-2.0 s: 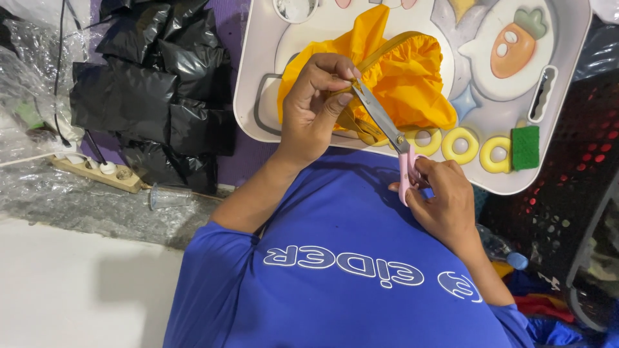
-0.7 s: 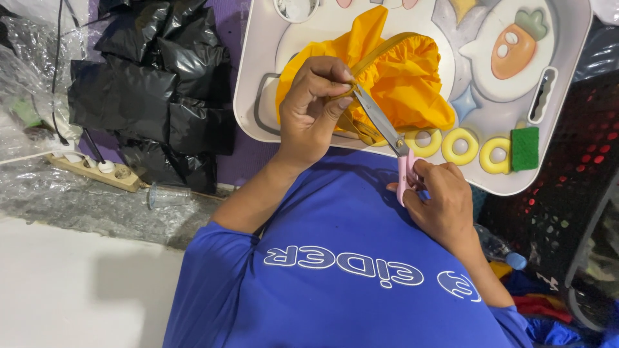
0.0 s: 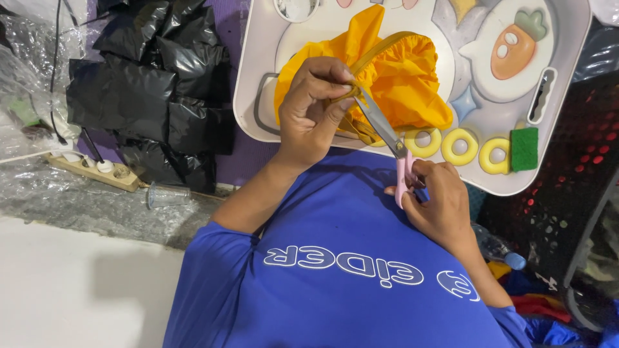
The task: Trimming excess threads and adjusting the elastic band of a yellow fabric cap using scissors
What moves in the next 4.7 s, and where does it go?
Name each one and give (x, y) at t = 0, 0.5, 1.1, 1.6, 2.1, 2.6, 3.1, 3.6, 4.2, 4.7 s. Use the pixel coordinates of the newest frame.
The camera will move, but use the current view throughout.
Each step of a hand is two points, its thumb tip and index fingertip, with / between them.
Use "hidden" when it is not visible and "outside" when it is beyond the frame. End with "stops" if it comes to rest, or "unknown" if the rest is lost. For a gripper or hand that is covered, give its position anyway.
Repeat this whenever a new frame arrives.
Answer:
pink-handled scissors: (399, 148) (398, 147) (399, 147) (398, 147) (399, 147) (397, 148) (411, 146) (409, 143) (435, 140) (462, 91)
left hand: (354, 103)/(344, 99) (352, 104)/(342, 100) (350, 105)/(339, 103) (352, 109)/(344, 106) (349, 109)/(340, 106) (351, 111)/(342, 110) (348, 108)/(344, 101) (337, 97)/(342, 85) (364, 120)/(359, 113) (393, 153)/(385, 163)
right hand: (398, 188)/(413, 168) (401, 187)/(412, 173) (403, 187)/(414, 173) (393, 183)/(412, 171) (399, 184)/(412, 171) (390, 183)/(411, 173) (395, 181)/(417, 175) (396, 182)/(420, 165) (406, 178)/(427, 162) (411, 138)/(436, 119)

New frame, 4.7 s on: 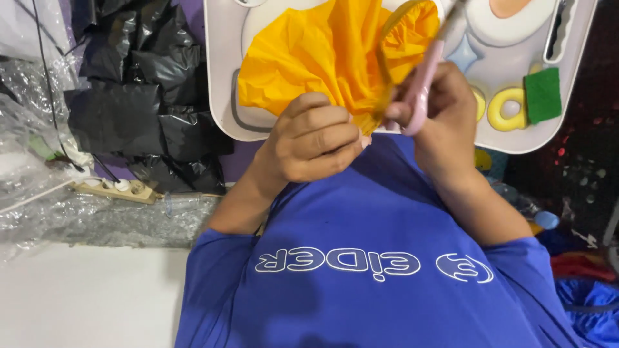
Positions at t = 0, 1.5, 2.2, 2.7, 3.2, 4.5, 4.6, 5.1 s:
yellow fabric cap: (339, 60) (364, 60) (358, 60) (376, 67) (426, 65) (415, 18) (406, 19) outside
pink-handled scissors: (437, 48) (426, 121) (466, 92) (506, 45) (510, 41) hidden hidden hidden
left hand: (367, 134)/(359, 146) (354, 103)/(350, 85) (353, 105)/(344, 93) (357, 66)/(345, 35) (438, 45)/outside outside outside outside
right hand: (389, 112)/(414, 85) (412, 148)/(446, 136) (452, 125)/(471, 115) (488, 92)/(514, 90) (513, 93)/(537, 74) outside outside outside

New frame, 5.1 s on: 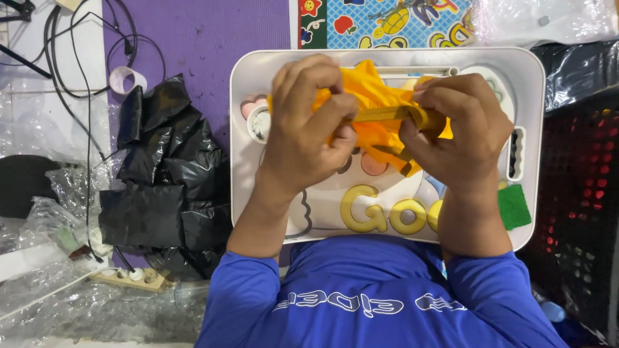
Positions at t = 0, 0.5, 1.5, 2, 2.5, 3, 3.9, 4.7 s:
yellow fabric cap: (372, 114) (360, 124) (378, 150) (375, 122) (383, 110) (387, 123) (377, 119) (359, 132)
left hand: (346, 117)/(348, 113) (311, 110)/(320, 85) (334, 127)/(337, 114) (347, 114)/(340, 118) (309, 103)/(305, 120) (306, 100)/(314, 104) (341, 115)/(356, 104) (320, 160)/(340, 157)
right hand: (406, 112)/(423, 96) (411, 109)/(416, 103) (437, 101)/(429, 107) (409, 102)/(424, 112) (448, 88)/(463, 111) (460, 83)/(480, 61) (415, 107)/(413, 85) (378, 164)/(376, 150)

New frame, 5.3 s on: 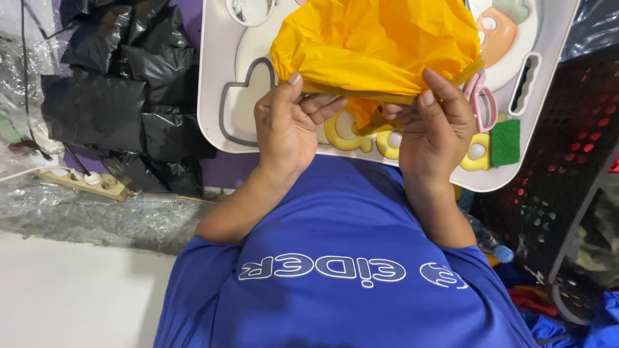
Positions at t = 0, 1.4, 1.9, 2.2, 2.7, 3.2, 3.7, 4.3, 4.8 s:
yellow fabric cap: (375, 50) (380, 37) (374, 73) (363, 69) (373, 62) (367, 56) (351, 68) (352, 69) (352, 85)
left hand: (293, 82)/(304, 86) (309, 61)/(315, 53) (301, 64)/(307, 76) (290, 51)/(298, 53) (350, 72)/(359, 70) (294, 66)/(295, 71) (273, 80)/(274, 77) (291, 72)/(292, 65) (295, 89)/(301, 89)
right hand: (428, 97)/(428, 75) (382, 105)/(383, 99) (457, 73)/(449, 80) (448, 79)/(442, 83) (391, 104)/(415, 65) (426, 77)/(429, 90) (445, 92)/(444, 106) (436, 89)/(435, 87) (474, 90)/(462, 92)

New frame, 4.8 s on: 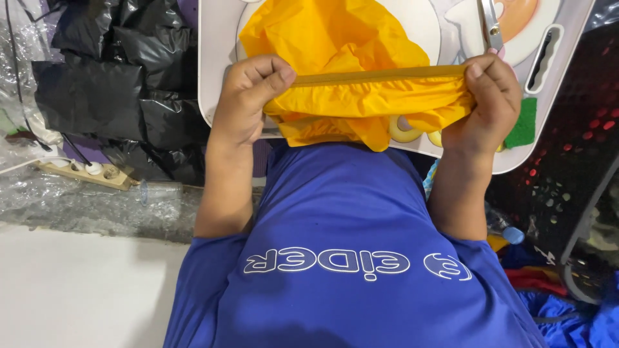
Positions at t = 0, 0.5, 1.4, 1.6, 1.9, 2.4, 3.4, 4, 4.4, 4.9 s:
yellow fabric cap: (348, 72) (347, 65) (351, 56) (351, 58) (358, 56) (358, 46) (365, 68) (354, 49) (371, 55) (374, 65)
left hand: (289, 79)/(295, 79) (291, 91)/(300, 84) (319, 86)/(325, 77) (314, 79)/(315, 72) (305, 87)/(316, 71) (290, 62)/(291, 58) (279, 89)/(302, 53) (345, 109)/(370, 84) (348, 97)/(354, 83) (337, 90)/(351, 90)
right hand: (477, 73)/(465, 76) (483, 74)/(476, 76) (471, 76)/(465, 72) (473, 77)/(468, 73) (479, 79)/(484, 82) (485, 75)/(484, 79) (504, 72)/(501, 71) (379, 115)/(400, 78) (407, 92)/(432, 92) (405, 111)/(429, 81)

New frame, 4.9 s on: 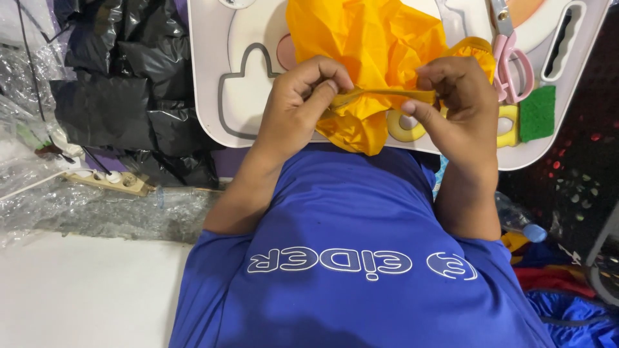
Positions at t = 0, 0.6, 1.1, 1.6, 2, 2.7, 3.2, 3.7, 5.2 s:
yellow fabric cap: (369, 63) (374, 59) (377, 58) (380, 59) (381, 59) (381, 61) (382, 60) (383, 60) (367, 73)
left hand: (334, 90)/(347, 88) (348, 98)/(343, 98) (360, 104)/(352, 112) (360, 111)/(350, 113) (361, 117)/(351, 117) (371, 128)/(357, 110) (382, 132)/(371, 110) (383, 127)/(377, 102) (359, 104)/(363, 88)
right hand: (405, 107)/(428, 76) (411, 92)/(417, 88) (384, 99)/(390, 105) (381, 104)/(392, 114) (382, 106)/(383, 116) (385, 108)/(398, 120) (389, 113)/(402, 119) (412, 103)/(407, 98) (408, 85)/(445, 58)

